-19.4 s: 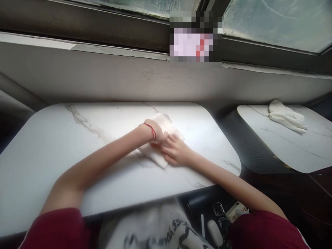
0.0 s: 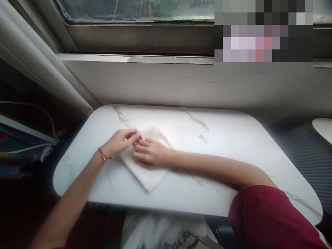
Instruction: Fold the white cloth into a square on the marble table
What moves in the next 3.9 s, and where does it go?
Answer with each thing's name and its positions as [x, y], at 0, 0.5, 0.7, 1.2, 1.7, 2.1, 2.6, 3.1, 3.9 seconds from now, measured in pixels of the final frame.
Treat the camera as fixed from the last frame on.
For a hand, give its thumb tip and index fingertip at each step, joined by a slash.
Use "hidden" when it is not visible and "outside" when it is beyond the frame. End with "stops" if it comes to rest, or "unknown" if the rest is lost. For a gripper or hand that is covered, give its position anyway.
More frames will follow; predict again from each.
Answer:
folded white cloth: [148, 158] [151, 130] [148, 126] [156, 166] [155, 159] [154, 127] [151, 121] [156, 125] [176, 168]
left hand: [141, 136]/[141, 143] [139, 131]/[141, 126] [137, 129]/[140, 123] [142, 140]/[146, 143] [141, 140]/[146, 143] [139, 133]/[144, 128] [140, 133]/[143, 123] [142, 133]/[146, 127] [153, 150]/[155, 153]
right hand: [136, 160]/[136, 156] [146, 133]/[141, 128] [148, 130]/[139, 124] [144, 155]/[146, 153] [144, 159]/[146, 149] [148, 133]/[145, 123] [149, 127]/[144, 119] [151, 132]/[149, 124] [162, 154]/[164, 158]

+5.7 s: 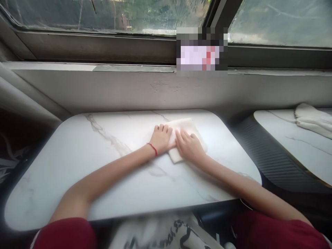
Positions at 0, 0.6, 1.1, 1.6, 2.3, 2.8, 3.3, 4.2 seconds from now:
folded white cloth: [183, 140] [178, 128] [187, 124] [202, 135] [208, 136] [189, 121] [197, 152] [173, 127]
left hand: [177, 141]/[170, 135] [174, 130]/[168, 126] [177, 129]/[178, 120] [189, 138]/[191, 129] [196, 138]/[195, 129] [185, 128]/[182, 121] [195, 132]/[183, 137] [167, 118]/[163, 121]
right hand: [177, 139]/[176, 133] [178, 133]/[178, 121] [186, 127]/[188, 118] [197, 134]/[201, 133] [202, 129]/[205, 134] [194, 129]/[192, 120] [203, 140]/[205, 148] [186, 141]/[177, 131]

